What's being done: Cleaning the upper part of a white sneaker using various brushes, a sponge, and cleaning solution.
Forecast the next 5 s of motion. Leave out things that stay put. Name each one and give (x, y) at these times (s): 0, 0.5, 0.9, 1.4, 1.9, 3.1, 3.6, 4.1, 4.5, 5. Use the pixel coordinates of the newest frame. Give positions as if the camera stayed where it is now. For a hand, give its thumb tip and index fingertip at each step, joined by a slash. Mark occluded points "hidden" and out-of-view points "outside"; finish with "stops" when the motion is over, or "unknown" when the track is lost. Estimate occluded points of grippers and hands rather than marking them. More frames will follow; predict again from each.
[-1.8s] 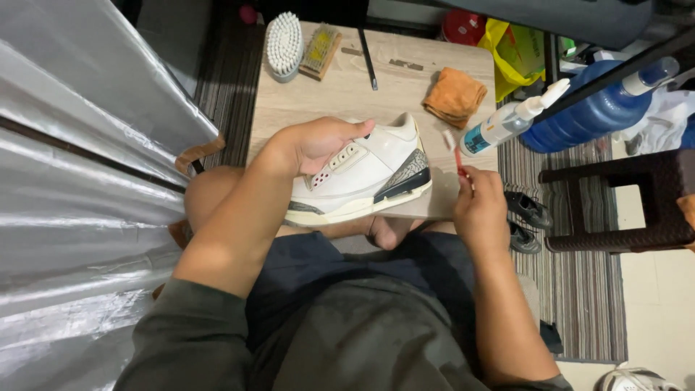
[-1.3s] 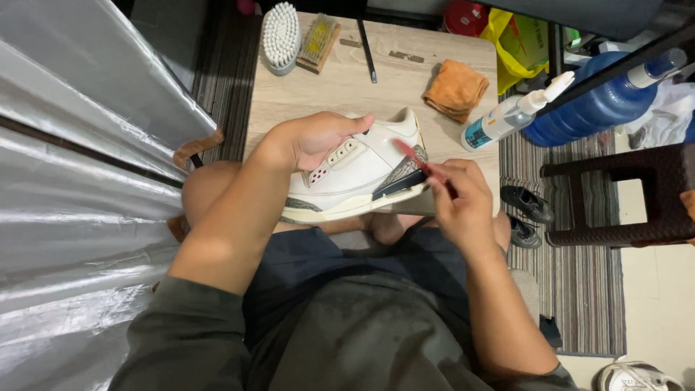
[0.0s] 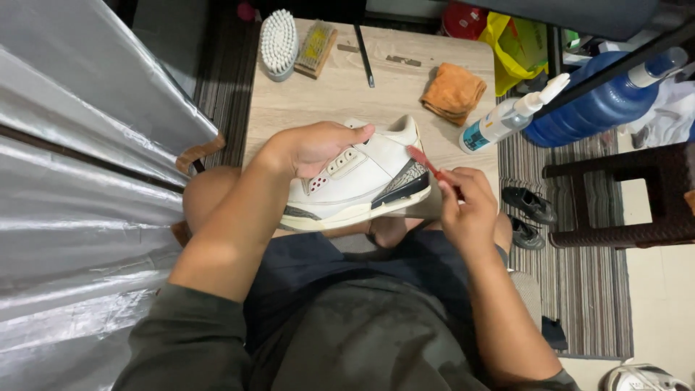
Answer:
red toothbrush: (437, 173) (452, 171) (443, 170) (443, 170) (434, 172) (446, 182) (436, 190) (432, 189) (406, 194) (410, 187)
right hand: (442, 179)/(442, 171) (456, 172)/(456, 168) (454, 164)/(449, 164) (458, 166)/(452, 165) (451, 170)/(446, 168) (463, 191)/(454, 183) (449, 199)/(441, 195) (446, 202)/(437, 198) (424, 204)/(415, 197) (425, 198)/(419, 189)

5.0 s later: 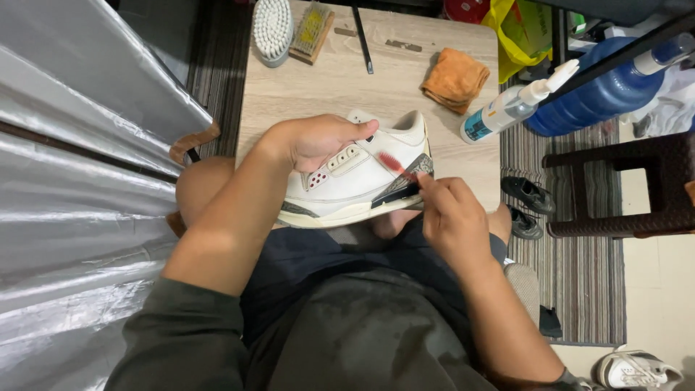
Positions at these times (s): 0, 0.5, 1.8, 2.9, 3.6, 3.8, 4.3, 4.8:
white sneaker: (357, 175) (357, 173) (358, 174) (357, 173) (350, 164) (349, 162) (355, 159) (362, 139)
red toothbrush: (410, 177) (412, 170) (431, 162) (408, 180) (414, 165) (405, 162) (407, 165) (418, 160)
left hand: (378, 125)/(385, 155) (379, 122)/(382, 153) (377, 123)/(382, 152) (376, 120)/(383, 154) (387, 124)/(384, 123) (400, 137)/(388, 121) (408, 107)/(382, 105) (393, 81)/(369, 66)
right hand: (426, 189)/(419, 180) (425, 182)/(420, 172) (446, 179)/(441, 167) (420, 197)/(414, 184) (416, 180)/(413, 172) (408, 174)/(406, 164) (412, 173)/(407, 158) (422, 174)/(420, 157)

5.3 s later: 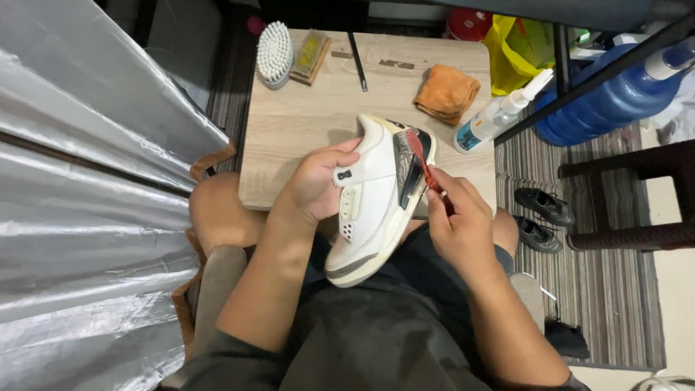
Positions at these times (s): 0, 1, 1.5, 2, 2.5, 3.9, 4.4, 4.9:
white sneaker: (377, 200) (380, 213) stops
red toothbrush: (427, 171) (399, 206) (401, 201) (403, 191) (408, 182) (407, 170) (405, 173) (404, 180)
left hand: (360, 155)/(376, 136) (359, 180)/(376, 151) (366, 200)/(375, 156) (373, 199)/(381, 172) (373, 197)/(383, 175) stops
right hand: (432, 190)/(431, 166) (409, 232)/(403, 213) (415, 229)/(408, 210) (415, 216)/(406, 197) (422, 205)/(414, 187) (418, 191)/(412, 171) (417, 194)/(410, 177) (419, 205)/(410, 187)

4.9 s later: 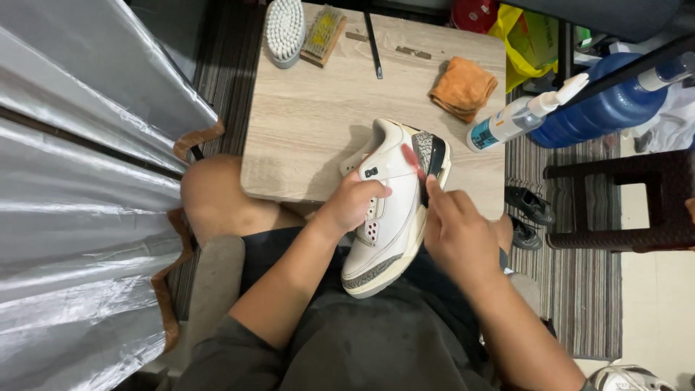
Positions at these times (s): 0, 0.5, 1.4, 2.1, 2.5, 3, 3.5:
white sneaker: (395, 207) (394, 207) (391, 206) (384, 157) (385, 162) (371, 163) (374, 160)
red toothbrush: (422, 176) (412, 195) (412, 185) (462, 146) (432, 165) (414, 158) (414, 157)
left hand: (389, 192)/(398, 170) (388, 191)/(398, 171) (388, 191)/(396, 172) (382, 159)/(401, 108) (378, 152)/(395, 108) (376, 126)/(391, 105) (381, 107)/(398, 116)
right hand: (435, 203)/(428, 184) (425, 222)/(418, 202) (425, 210)/(417, 193) (464, 168)/(465, 141) (432, 191)/(436, 162) (421, 190)/(419, 164) (416, 188)/(420, 159)

